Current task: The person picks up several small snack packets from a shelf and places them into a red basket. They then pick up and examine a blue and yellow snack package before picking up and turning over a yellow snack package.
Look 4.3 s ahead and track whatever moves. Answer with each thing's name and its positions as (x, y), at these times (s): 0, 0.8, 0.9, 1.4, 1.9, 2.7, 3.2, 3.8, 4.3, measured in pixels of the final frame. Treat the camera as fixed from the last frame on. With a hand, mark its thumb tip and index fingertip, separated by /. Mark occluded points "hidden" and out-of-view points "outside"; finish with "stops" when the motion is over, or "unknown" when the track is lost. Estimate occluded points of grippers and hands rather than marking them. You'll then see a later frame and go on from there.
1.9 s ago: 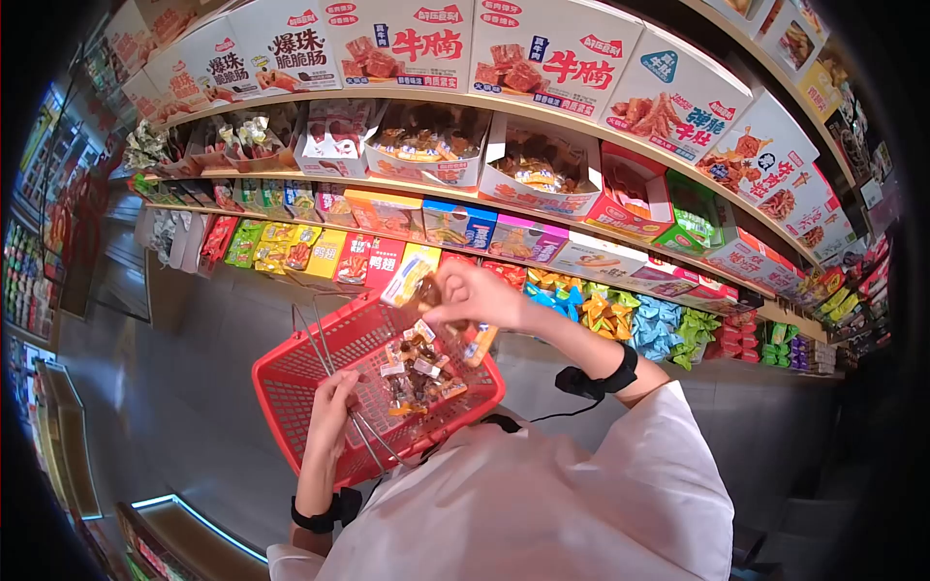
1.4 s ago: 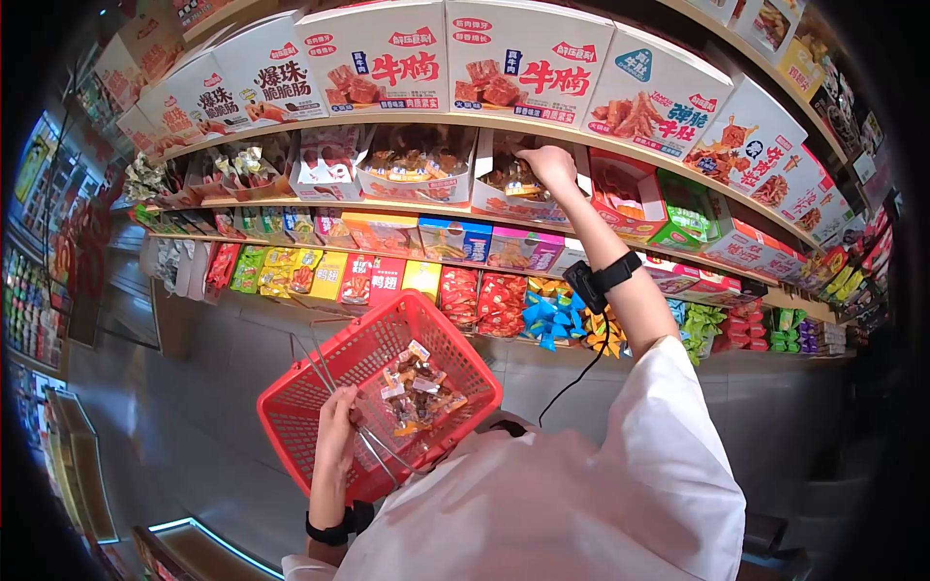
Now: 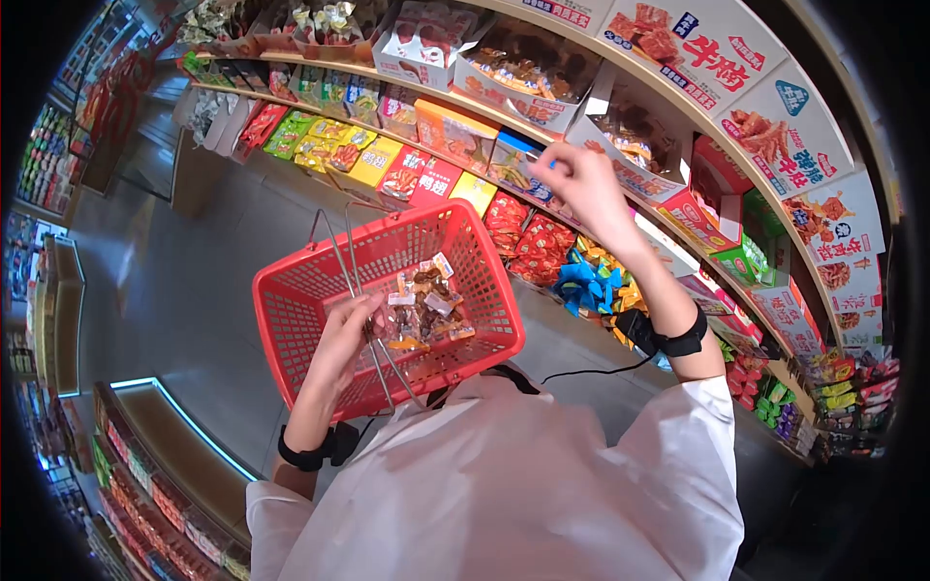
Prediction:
red shopping basket: (389, 308) (365, 323) (367, 326) (377, 319) (399, 296) (420, 295) (409, 301) (394, 311) (389, 299)
small clear beef snack packet: hidden (434, 317) (429, 315) (404, 286) (415, 262) (654, 143) hidden hidden hidden
left hand: (377, 296)/(380, 317) (373, 326)/(375, 345) (377, 328)/(376, 327) (409, 306)/(413, 306) (424, 301)/(421, 296) (419, 283)/(420, 277) (397, 290)/(399, 287) (380, 296)/(382, 297) (379, 276)/(383, 285)
right hand: (535, 171)/(544, 176) (427, 306)/(427, 301) (420, 304)/(428, 303) (413, 226)/(404, 247) (411, 285)/(433, 246) (653, 131)/(670, 145) (651, 133)/(656, 128) (640, 131)/(643, 128) (583, 440)/(612, 405)

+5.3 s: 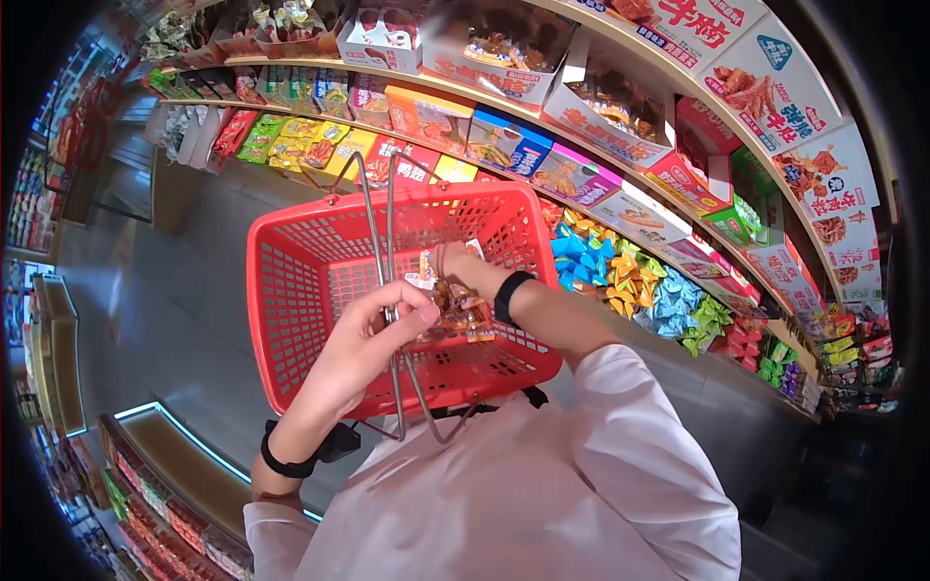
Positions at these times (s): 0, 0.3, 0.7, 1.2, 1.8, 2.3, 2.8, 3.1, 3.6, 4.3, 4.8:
red shopping basket: (404, 298) (380, 293) (386, 309) (399, 292) (404, 264) (390, 295) (369, 300) (363, 294) (369, 279) (393, 280) (412, 289)
small clear beef snack packet: hidden (444, 289) (429, 278) (403, 229) (395, 222) (628, 101) hidden hidden hidden hidden hidden
small clear beef snack packet: hidden hidden hidden hidden hidden hidden hidden hidden (409, 303) (404, 296) (374, 258)
left hand: (434, 312)/(434, 321) (412, 328)/(409, 340) (382, 293)/(379, 299) (391, 250)/(393, 258) (371, 247)/(377, 265) (325, 269)/(328, 289) (304, 287)/(313, 305) (317, 280)/(320, 301) (375, 277)/(374, 298) (387, 270)/(382, 288) (395, 266)/(383, 246)
right hand: (441, 267)/(442, 264) (432, 266)/(429, 255) (409, 277)/(422, 250) (431, 183)/(408, 225) (399, 257)/(410, 188) (626, 94)/(649, 95) (630, 89)/(633, 93) (609, 75)/(629, 81) (406, 281)/(405, 266) (399, 284)/(401, 280) (355, 213)/(370, 233)

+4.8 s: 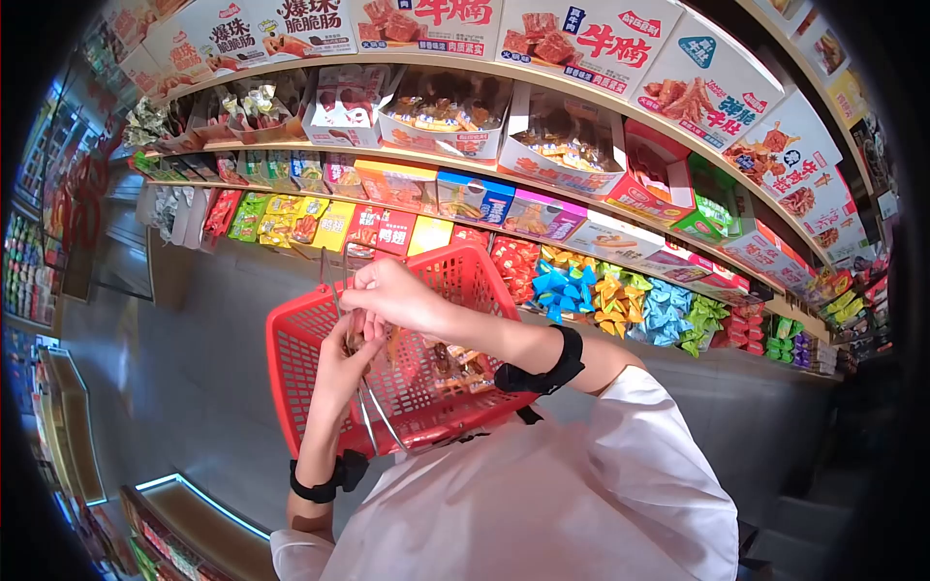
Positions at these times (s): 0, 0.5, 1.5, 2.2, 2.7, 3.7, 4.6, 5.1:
red shopping basket: (400, 353) (397, 330) (355, 365) (382, 348) (406, 332) (394, 344) (369, 363) (332, 371)
small clear beef snack packet: (362, 333) (365, 312) (561, 128) hidden hidden hidden hidden hidden
small clear beef snack packet: hidden hidden hidden hidden hidden (433, 341) (401, 317) (364, 328)
left hand: (381, 336)/(369, 319) (345, 304)/(355, 318) (293, 354)/(287, 349) (343, 333)/(343, 337) (376, 359)/(374, 344) (380, 375)/(373, 356) (344, 347)/(357, 336) (334, 344)/(351, 335)
right hand: (338, 298)/(354, 313) (382, 314)/(376, 301) (551, 130)/(563, 133) (407, 342)/(411, 334) (425, 343)/(422, 333) (427, 330)/(427, 323) (388, 289)/(389, 286) (372, 260)/(362, 262)

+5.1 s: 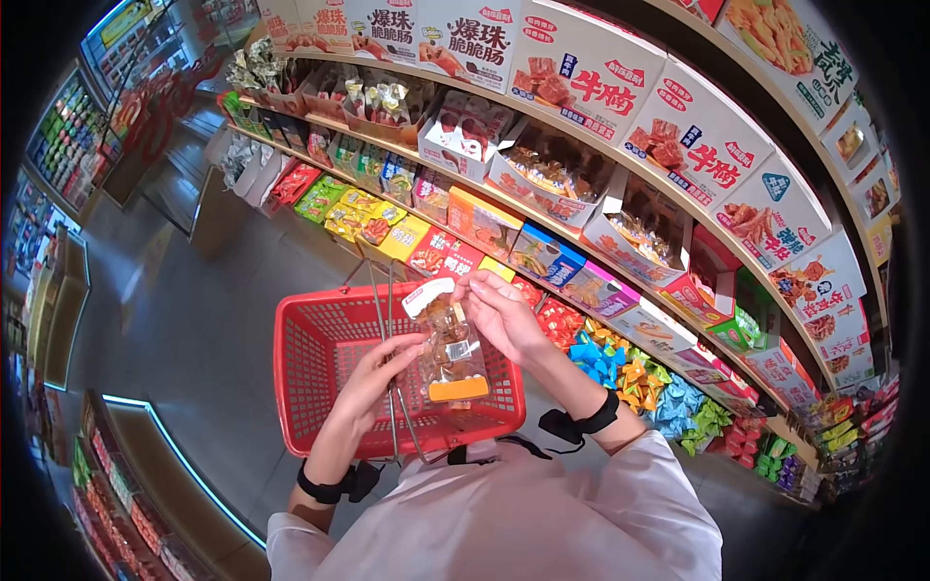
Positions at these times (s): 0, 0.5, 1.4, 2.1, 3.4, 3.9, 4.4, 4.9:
red shopping basket: (398, 369) (414, 368) (454, 367) (455, 372) (458, 368) (469, 368) (462, 377) (442, 377)
small clear beef snack packet: (446, 340) (416, 364) (434, 338) (657, 223) hidden hidden hidden hidden
left hand: (413, 345)/(425, 343) (422, 342)/(430, 345) (423, 324)/(443, 326) (432, 343)/(433, 323) (469, 375)/(466, 383) (466, 388)/(461, 392) (439, 352)/(440, 355) (454, 364)/(446, 371)
right hand: (477, 283)/(466, 281) (434, 307)/(412, 293) (424, 357)/(436, 328) (657, 213)/(666, 229) (463, 364)/(461, 359) (478, 377)/(480, 369) (469, 355)/(469, 349) (436, 303)/(436, 296)

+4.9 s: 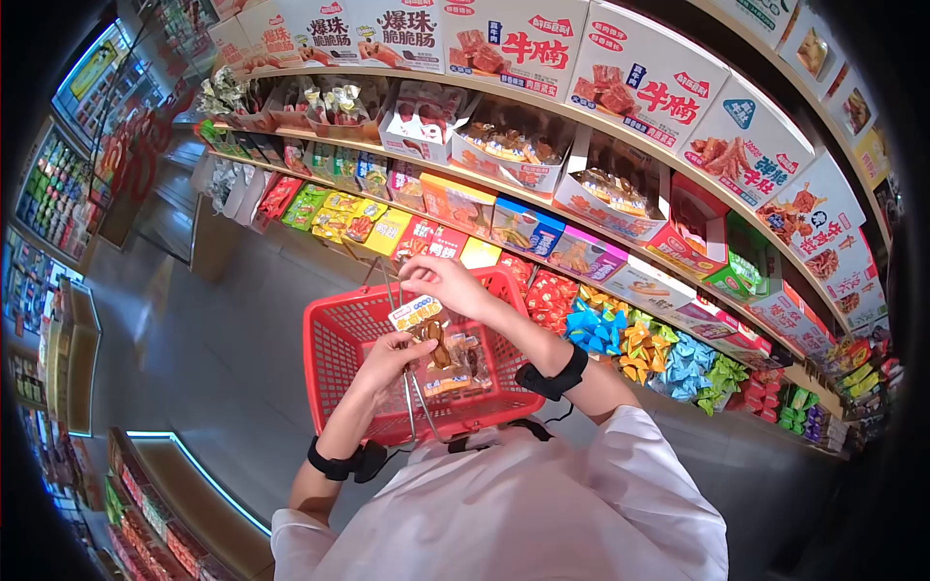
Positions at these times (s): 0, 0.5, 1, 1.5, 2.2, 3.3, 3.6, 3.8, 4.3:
red shopping basket: (421, 357) (433, 355) (441, 355) (437, 355) (439, 352) (423, 345) (433, 322) (444, 316) (441, 339)
small clear beef snack packet: (432, 346) (427, 330) (634, 207) hidden hidden hidden hidden hidden hidden
small clear beef snack packet: hidden hidden hidden hidden hidden (462, 351) (460, 375) (455, 376) (440, 361)
left hand: (431, 343)/(425, 351) (434, 330)/(429, 336) (421, 328)/(418, 336) (418, 333)/(417, 336) (416, 331)/(414, 336) (437, 339)/(434, 357) (445, 357)/(442, 377) (444, 363)/(439, 381) (397, 334)/(395, 349)
right hand: (406, 286)/(406, 279) (427, 346)/(445, 322) (630, 198)/(648, 215) (632, 178)/(637, 178) (651, 178)/(654, 173) (461, 323)/(461, 321) (455, 358)/(463, 356) (465, 357)/(472, 360) (438, 338)/(438, 343)

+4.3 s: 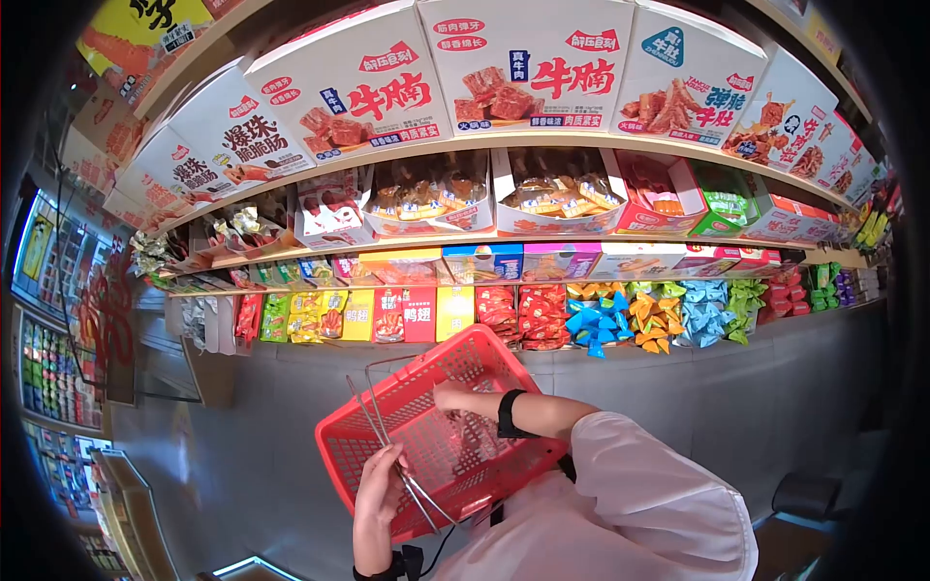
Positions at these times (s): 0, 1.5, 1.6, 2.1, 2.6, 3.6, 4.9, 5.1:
red shopping basket: (440, 433) (419, 446) (416, 446) (403, 458) (403, 456) (412, 454) (428, 441) (438, 434)
small clear beef snack packet: hidden (475, 427) (469, 433) (468, 411) (482, 407) (542, 181) hidden hidden
left hand: (397, 446)/(401, 461) (374, 440)/(381, 456) (375, 439)/(382, 456) (400, 450)/(404, 464) (403, 487)/(405, 505) (379, 453)/(382, 466) (418, 457)/(419, 466) (431, 444)/(427, 446)
right hand: (447, 405)/(450, 408) (530, 161)/(533, 160) (529, 167)/(540, 169) (458, 404)/(466, 397) (480, 401)/(490, 395) (534, 180)/(558, 170) (556, 329)/(559, 309) (557, 374)/(559, 367)

